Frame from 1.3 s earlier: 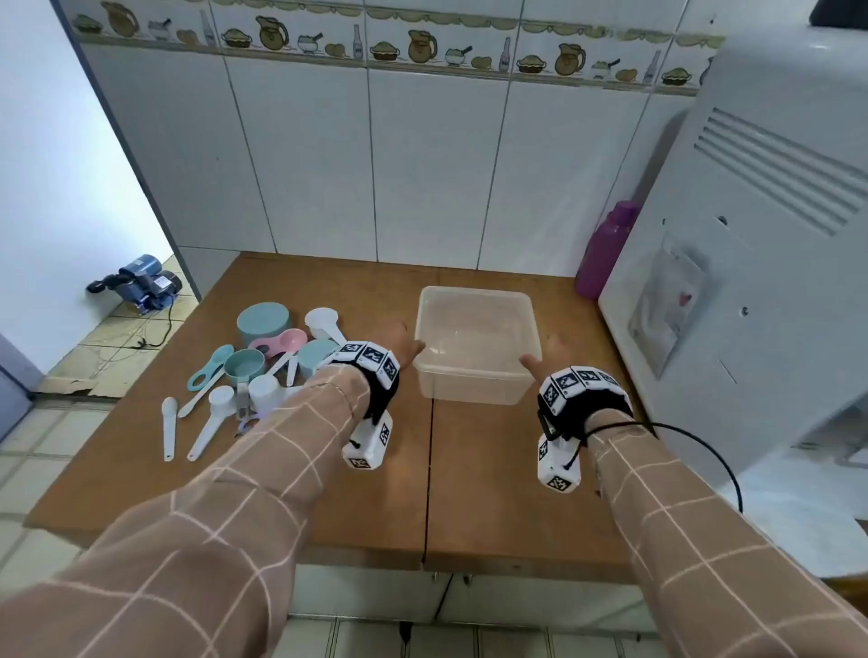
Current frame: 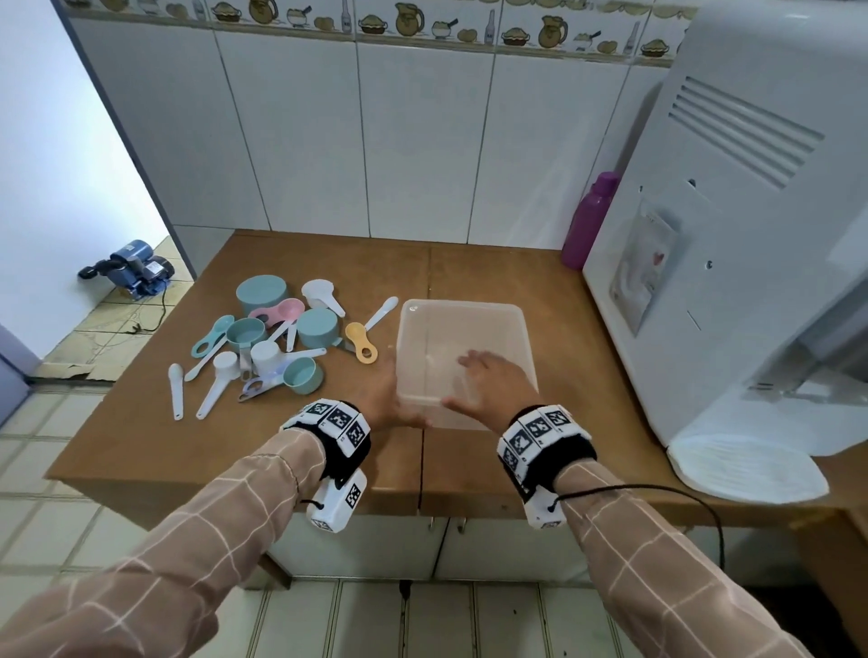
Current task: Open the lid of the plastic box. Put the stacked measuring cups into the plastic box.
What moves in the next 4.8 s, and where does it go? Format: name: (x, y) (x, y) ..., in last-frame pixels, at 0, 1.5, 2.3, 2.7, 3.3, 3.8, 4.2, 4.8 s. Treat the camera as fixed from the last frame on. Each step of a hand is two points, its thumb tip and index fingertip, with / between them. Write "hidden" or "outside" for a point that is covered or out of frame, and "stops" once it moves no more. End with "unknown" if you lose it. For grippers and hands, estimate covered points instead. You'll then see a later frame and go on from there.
clear plastic box: (462, 370) (465, 367) (475, 364) (475, 362) (472, 353) stops
clear plastic lid: (465, 353) (465, 349) (527, 298) (598, 345) (588, 366) (581, 383) stops
left hand: (436, 420)/(402, 352) (426, 394)/(413, 375) (424, 379)/(414, 391) (423, 378)/(415, 389) (424, 374)/(417, 379) (369, 376)/(369, 382) (256, 370)/(261, 376) (211, 350)/(213, 355)
right hand: (442, 398)/(459, 353) (494, 406)/(496, 363) (552, 359)/(553, 360) (554, 390)/(558, 399) (555, 395)/(564, 423) (465, 330)/(470, 340) (326, 346)/(336, 346) (271, 297)/(289, 285)

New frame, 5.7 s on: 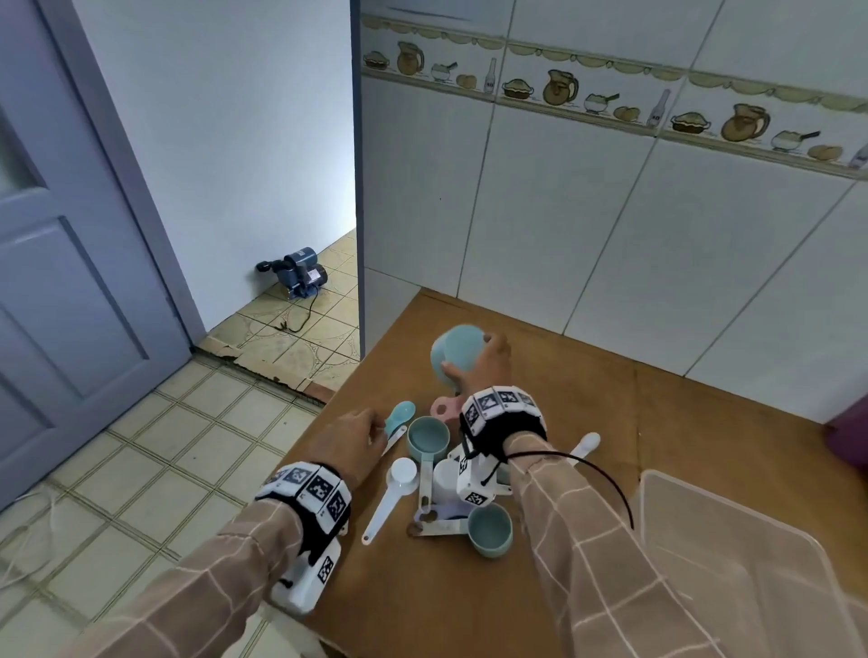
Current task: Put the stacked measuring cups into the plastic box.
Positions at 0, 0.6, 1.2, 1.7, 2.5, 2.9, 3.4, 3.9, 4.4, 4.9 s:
large teal measuring cup: (458, 354) (506, 387) (472, 374) (465, 404) (466, 415) (477, 418) (438, 394) (382, 386) (372, 391) (396, 392)
medium teal measuring cup: (507, 458) (507, 458) (507, 458) (507, 458) (528, 393) (480, 411) (436, 386) (383, 380) (372, 384) (396, 385)
small teal measuring cup: (429, 438) (429, 438) (429, 438) (429, 438) (429, 438) (429, 438) (429, 438) (430, 440) (421, 435) (448, 403)
left hand: (386, 426)/(382, 424) (469, 404)/(484, 433) (452, 397)/(464, 410) (451, 428)/(456, 440) (449, 437)/(459, 458) (467, 430)/(479, 453) (424, 416)/(440, 428) (373, 408)/(388, 419) (364, 410)/(377, 420) (385, 420)/(399, 429)
right hand: (445, 365)/(486, 339) (517, 394)/(528, 393) (536, 475)/(539, 475) (547, 484)/(548, 497) (537, 446)/(530, 446) (475, 460)/(476, 460) (519, 466)/(513, 463) (434, 470)/(442, 478) (441, 460)/(444, 463) (456, 426)/(460, 439)

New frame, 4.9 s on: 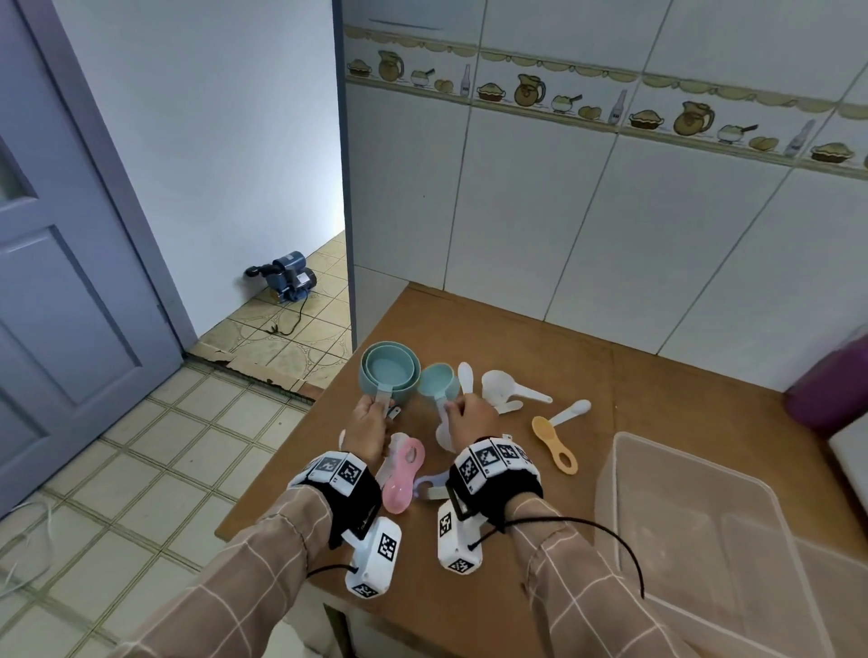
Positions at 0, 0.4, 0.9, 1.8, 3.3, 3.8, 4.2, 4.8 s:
large teal measuring cup: (389, 372) (423, 373) (436, 382) (392, 382) (464, 395) (484, 397) (502, 404) (557, 379)
medium teal measuring cup: (389, 366) (420, 369) (437, 378) (394, 377) (467, 391) (486, 392) (503, 397) (558, 375)
small teal measuring cup: (438, 383) (441, 358) (443, 378) (399, 378) (477, 394) (498, 394) (518, 401) (578, 381)
smallest teal measuring cup: hidden hidden hidden hidden (473, 391) (489, 389) (505, 394) (559, 374)
left hand: (380, 398)/(394, 405) (420, 395)/(436, 404) (429, 401)/(443, 410) (385, 395)/(397, 413) (453, 406)/(476, 421) (476, 417)/(490, 433) (490, 419)/(504, 453) (500, 436)/(499, 483)
right hand: (446, 400)/(450, 413) (445, 387)/(440, 401) (439, 400)/(448, 424) (477, 472)/(472, 471) (460, 423)/(467, 430) (493, 419)/(471, 430) (503, 419)/(476, 425) (556, 402)/(539, 402)

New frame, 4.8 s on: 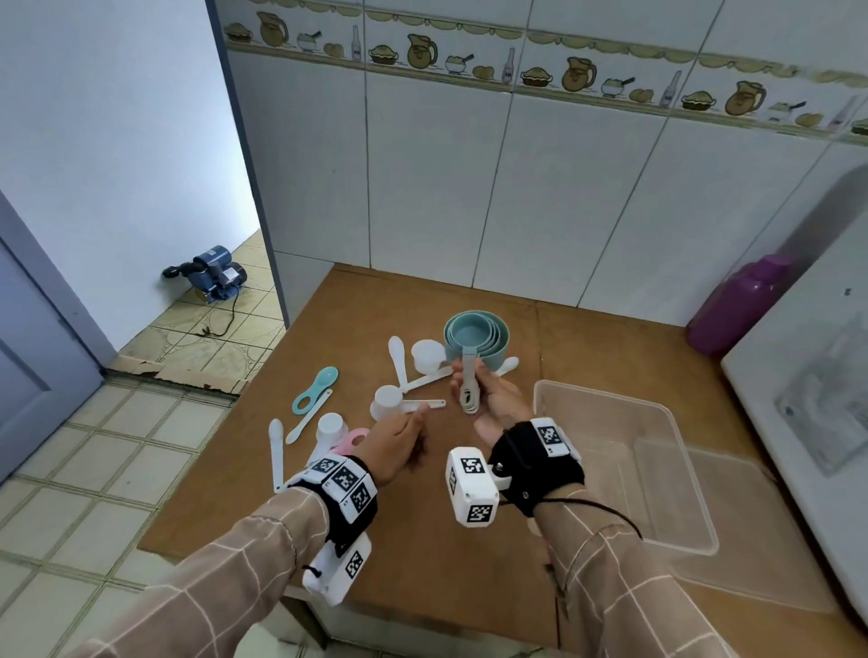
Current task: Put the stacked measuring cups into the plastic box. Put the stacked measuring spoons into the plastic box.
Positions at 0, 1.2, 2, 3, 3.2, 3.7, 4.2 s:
large teal measuring cup: (476, 339) (563, 431) (556, 435) (565, 433) stops
large white measuring scoop: (427, 355) (427, 355) (427, 355) (430, 354) (438, 342) (371, 368) (356, 376)
left hand: (424, 400)/(429, 445) (477, 468)/(475, 478) (460, 459)/(470, 456) (359, 431)/(363, 442) (362, 424)/(366, 438) (387, 389)/(392, 406) (363, 405)/(362, 418)
right hand: (475, 360)/(458, 362) (572, 471)/(568, 472) (565, 430)/(566, 437) (462, 367)/(468, 356) (458, 357)/(463, 364) (385, 402)/(388, 406) (431, 395)/(425, 393)

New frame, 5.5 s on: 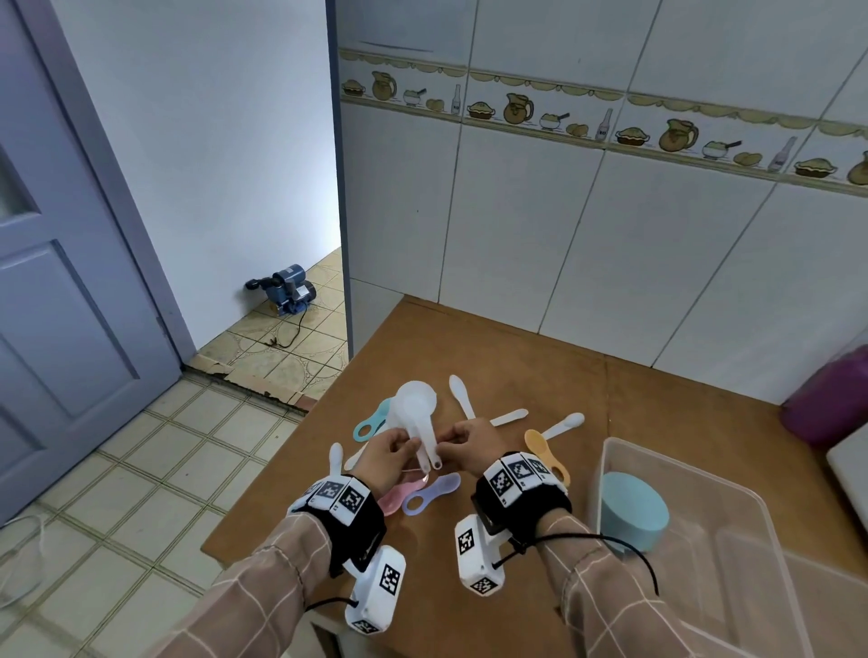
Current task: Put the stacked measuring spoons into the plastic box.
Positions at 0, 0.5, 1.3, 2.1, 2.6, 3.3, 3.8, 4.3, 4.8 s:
large white measuring scoop: (412, 404) (376, 401) (319, 421) (406, 420) (418, 424) (472, 421) (491, 426) (565, 400) (732, 523)
medium white measuring scoop: (416, 402) (376, 402) (320, 422) (408, 419) (418, 424) (471, 420) (490, 426) (563, 399) hidden
small white measuring scoop: hidden hidden (389, 455) (412, 414) (418, 424) (471, 420) (490, 426) (563, 399) hidden
left hand: (417, 439)/(424, 447) (391, 434)/(391, 444) (332, 452)/(332, 461) (397, 455)/(406, 452) (420, 456)/(424, 457) (478, 444)/(486, 450) (484, 445)/(496, 463) (485, 452)/(488, 467) (514, 493)/(511, 503)
right hand: (439, 452)/(434, 449) (416, 449)/(415, 450) (386, 449)/(394, 437) (423, 425)/(422, 407) (433, 428)/(441, 422) (481, 445)/(487, 449) (491, 459)/(476, 454) (558, 445)/(567, 442) (745, 580)/(744, 568)

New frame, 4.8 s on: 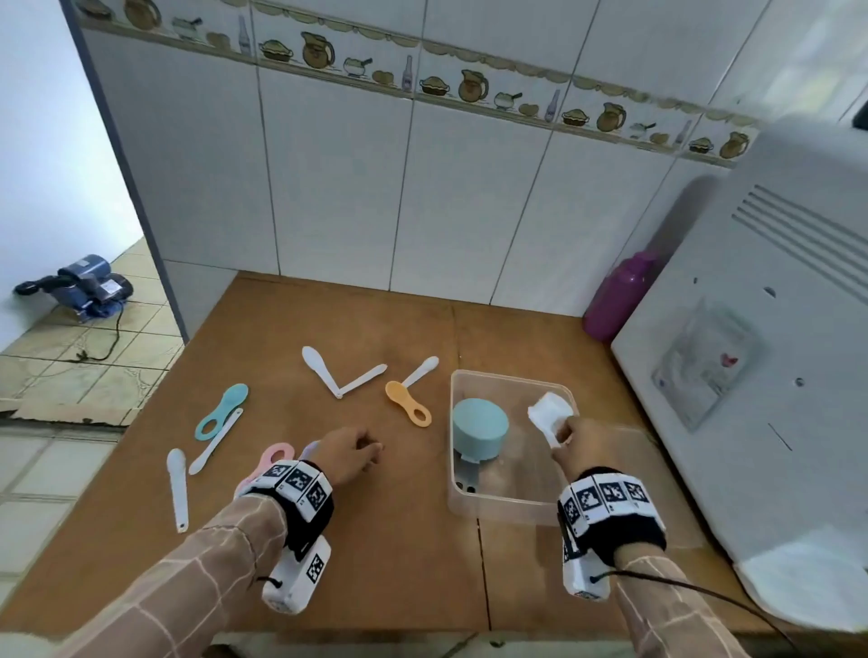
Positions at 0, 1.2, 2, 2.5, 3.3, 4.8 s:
large white measuring scoop: (549, 414) (530, 429) stops
long flat white spoon: (320, 369) (320, 369) (320, 369) (306, 365) (286, 396) (292, 391)
short flat white spoon: (422, 370) (422, 370) (422, 370) (422, 370) (422, 370) (400, 352)
left hand: (380, 443)/(378, 453) (386, 456)/(386, 460) (245, 428)/(246, 437) (220, 426)/(226, 428) (287, 407)/(283, 423) (295, 400)/(294, 411)
right hand: (561, 453)/(559, 445) (521, 451)/(532, 445) (326, 357)/(336, 366) (322, 381)/(320, 361) (313, 414)/(309, 420) (388, 358)/(397, 360)

